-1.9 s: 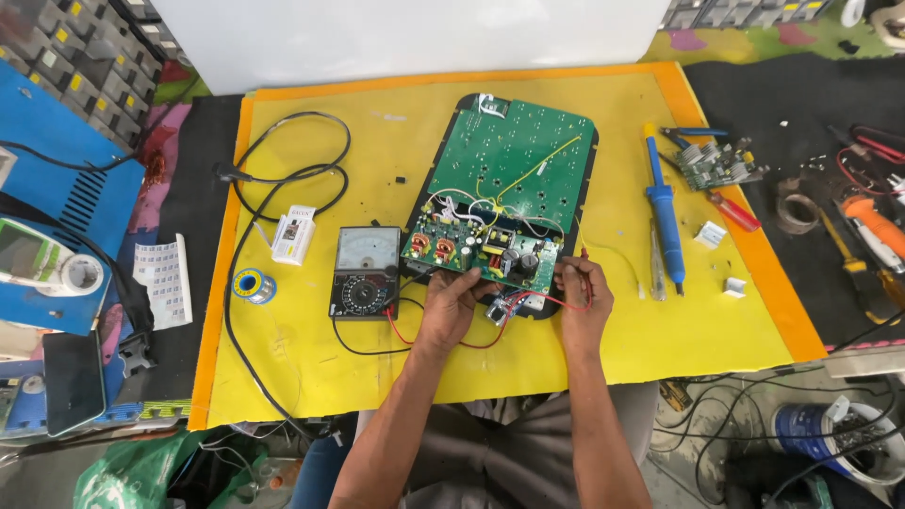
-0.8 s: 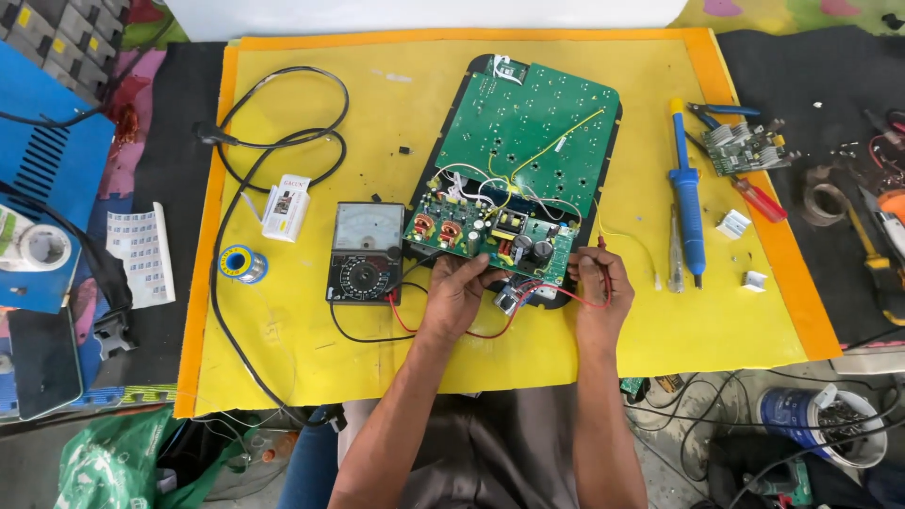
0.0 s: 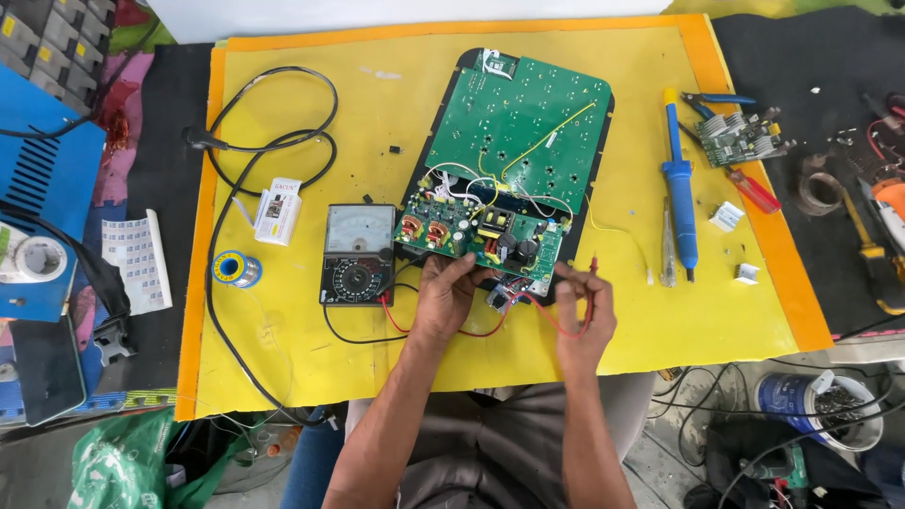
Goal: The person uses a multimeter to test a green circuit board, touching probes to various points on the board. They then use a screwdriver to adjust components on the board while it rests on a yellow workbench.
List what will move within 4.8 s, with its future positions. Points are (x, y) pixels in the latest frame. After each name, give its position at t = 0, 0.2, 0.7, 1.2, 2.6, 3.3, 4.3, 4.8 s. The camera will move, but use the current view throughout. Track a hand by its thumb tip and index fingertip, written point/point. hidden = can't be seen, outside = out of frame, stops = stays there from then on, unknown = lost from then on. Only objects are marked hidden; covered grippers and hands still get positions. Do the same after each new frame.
small blue circuit module: (506, 294) (506, 294) (511, 301) (493, 309) stops
red test probe: (591, 290) (550, 298) (554, 303) (554, 326) (584, 209) (581, 211) (586, 212) (545, 184)
right hand: (559, 279)/(569, 276) (488, 319)/(538, 287) (490, 327)/(537, 300) (514, 343)/(530, 316) (556, 222)/(555, 215) (556, 222)/(555, 220) (558, 221)/(552, 213) (523, 197)/(514, 185)

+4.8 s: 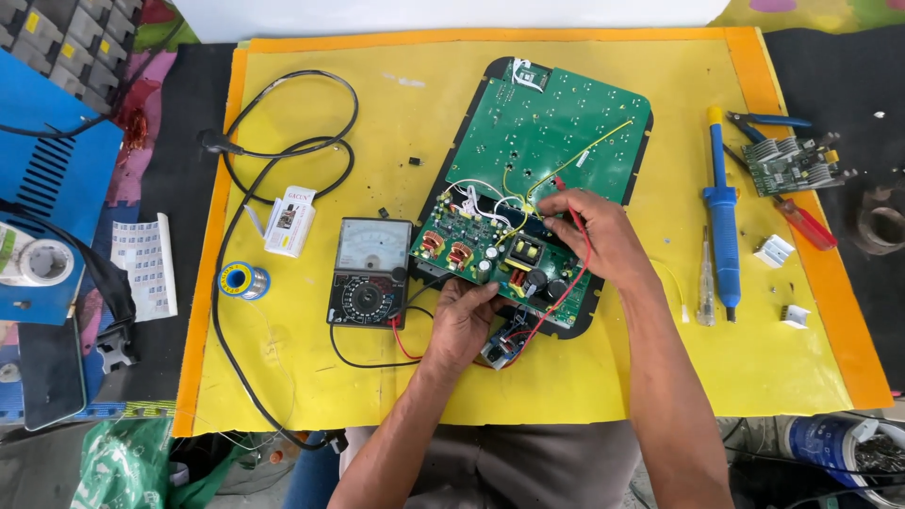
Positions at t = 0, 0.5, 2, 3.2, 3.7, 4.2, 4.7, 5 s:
black analog multimeter: (371, 271) (371, 271) (371, 271) (338, 247) stops
red test probe: (573, 212) (571, 202) (606, 241) (595, 245) (521, 336) (482, 400) (331, 333) (338, 297)
black test probe: hidden hidden (443, 316) (418, 346) (445, 372) (460, 401) (271, 352) (306, 336)
left hand: (494, 289)/(494, 272) (497, 290)/(498, 273) (457, 318)/(468, 293) (415, 339)/(443, 330) (470, 371)/(469, 331) (488, 405)/(489, 370) (315, 336)/(315, 326) (364, 294)/(345, 277)
right hand: (547, 225)/(538, 211) (544, 218)/(541, 203) (577, 241)/(577, 242) (577, 246)/(573, 237) (502, 347)/(499, 328) (486, 381)/(495, 375) (562, 368)/(560, 346) (511, 368)/(488, 340)

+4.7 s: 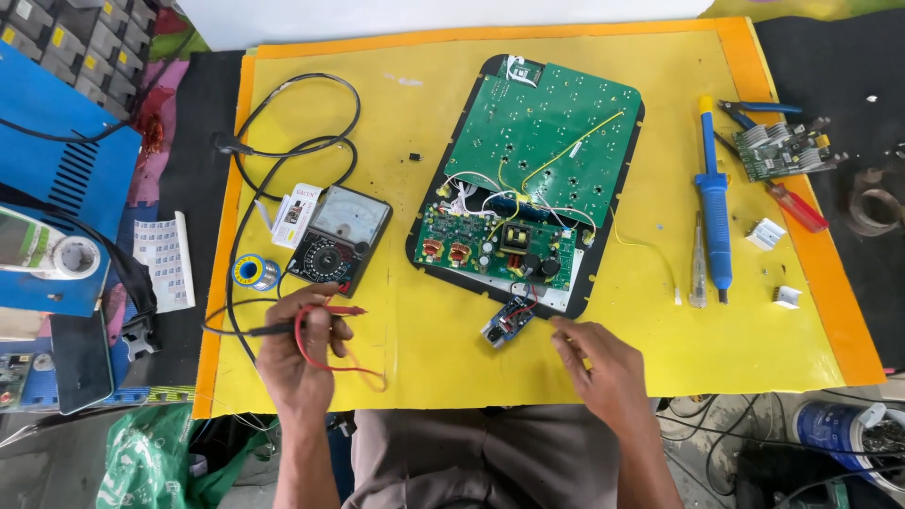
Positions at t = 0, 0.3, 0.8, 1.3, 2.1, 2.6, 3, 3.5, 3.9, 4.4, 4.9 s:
green power board with coils: (496, 246) (496, 246) (496, 246) (497, 247) (498, 247) (501, 255) (504, 254) (503, 255) (503, 255) (510, 254) (522, 249)
red test probe: (335, 310) (342, 282) (354, 295) stops
black test probe: (280, 328) (310, 313) (357, 290) stops
left hand: (320, 313)/(320, 304) (367, 278)/(349, 263) (446, 289)/(433, 257) (453, 262)/(421, 220) (456, 267)/(428, 208) (453, 271)/(436, 214) (457, 272)/(438, 217) (457, 271)/(439, 218) (473, 275)/(431, 215) (462, 275)/(426, 211) (411, 241)/(413, 202)
right hand: (555, 344)/(554, 324) (509, 348)/(486, 321) (493, 351)/(487, 337) (568, 285)/(580, 274) (575, 280)/(578, 278) (569, 297)/(571, 296) (574, 293)/(574, 293) (571, 293)/(572, 296) (574, 287)/(589, 278) (579, 273)/(587, 261) (600, 270)/(613, 254)

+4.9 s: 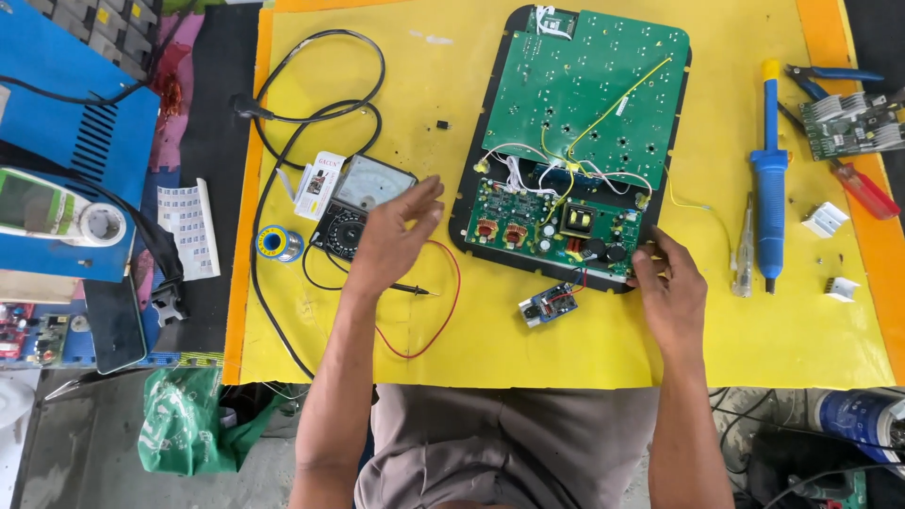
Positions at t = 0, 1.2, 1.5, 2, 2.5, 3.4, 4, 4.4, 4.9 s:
left hand: (440, 217)/(443, 175) (455, 239)/(456, 230) (455, 237)/(456, 230) (453, 236)/(457, 231) (456, 238)/(459, 231) (462, 233)/(463, 230) (461, 233)/(466, 227) stops
right hand: (639, 254)/(654, 236) (489, 263)/(478, 227) (479, 250)/(473, 226) (482, 249)/(476, 224) (474, 249)/(478, 226) (477, 245)/(466, 207) stops

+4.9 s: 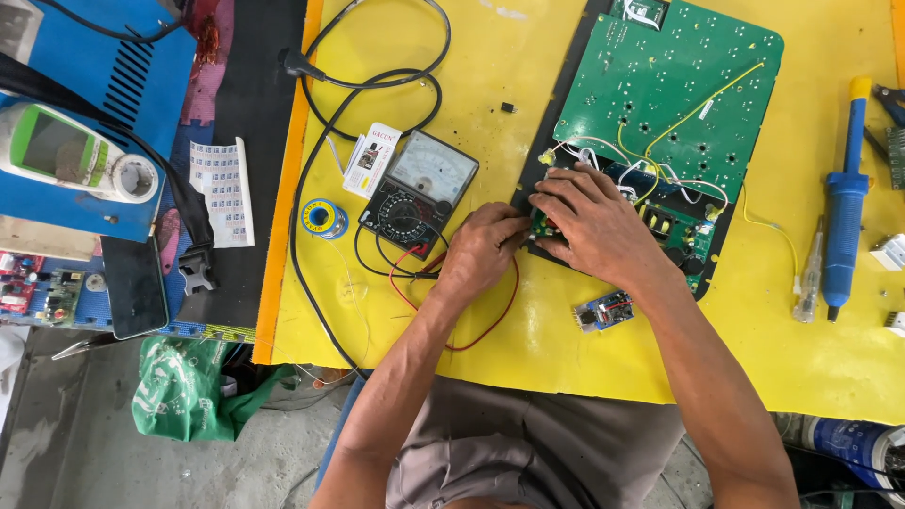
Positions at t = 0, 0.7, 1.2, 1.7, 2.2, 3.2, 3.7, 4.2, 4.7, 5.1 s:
large green circuit board on black panel: (651, 133) (651, 139) (651, 139) (651, 139) (651, 139) (651, 139) (651, 139) (654, 139) (661, 134) (743, 99)
green power board with coils: (624, 230) (623, 230) (620, 231) (628, 233) (628, 233) (628, 233) (628, 233) (621, 228) (633, 222) (720, 198)
small blue circuit module: (602, 311) (602, 311) (602, 311) (602, 311) (602, 311) (602, 311) (602, 311) (602, 311) (626, 301) (719, 300)
black analog multimeter: (419, 194) (419, 194) (419, 194) (423, 193) (441, 138) (443, 181) stops
blue desoldering pump: (847, 195) (847, 195) (847, 195) (847, 195) (847, 195) (847, 195) outside (853, 183) stops
clear tester screwdriver: (810, 274) (810, 274) (810, 274) (810, 274) (810, 274) (810, 274) (896, 245) (828, 291) stops
left hand: (524, 229)/(532, 222) (523, 233)/(531, 218) (521, 230)/(528, 221) (472, 204)/(406, 156) (483, 138)/(427, 103) (582, 205)/(547, 175) (581, 204)/(548, 174) (600, 172)/(546, 163) (569, 141)/(550, 159) (634, 99)/(614, 129)
right hand: (536, 242)/(534, 200) (567, 246)/(576, 203) (564, 246)/(575, 213) (715, 262)/(752, 242) (718, 269)/(719, 242) (776, 285)/(802, 265) outside (727, 245)/(720, 239) (759, 203)/(737, 218) (873, 171)/(846, 192)

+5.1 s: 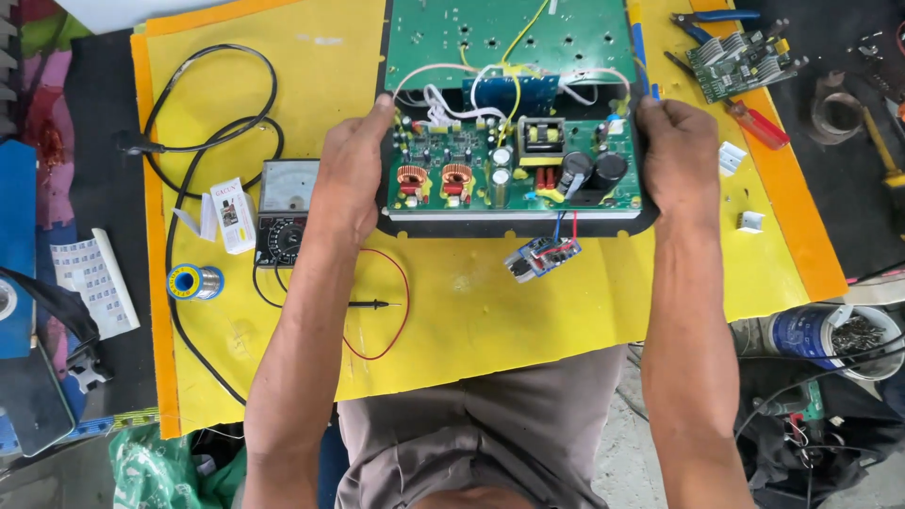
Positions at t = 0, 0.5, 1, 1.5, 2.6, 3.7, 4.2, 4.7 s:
large green circuit board on black panel: (512, 71) (521, 58) (485, 150) (479, 138) (475, 145) stops
green power board with coils: (512, 165) (527, 170) (495, 237) (494, 231) (484, 238) stops
small blue circuit module: (542, 256) (561, 273) (532, 296) (533, 304) stops
left hand: (391, 102)/(403, 130) (355, 68)/(408, 80) (393, 186)/(393, 198) (401, 206)/(387, 203) (425, 274)/(399, 234) (441, 277)/(401, 215) (441, 274)/(397, 209) (435, 284)/(394, 206)
right hand: (642, 103)/(631, 127) (682, 94)/(651, 124) (601, 180)/(593, 194) (588, 169)/(593, 182) (574, 235)/(572, 226) (584, 235)/(583, 227) (757, 141)/(763, 139) unknown

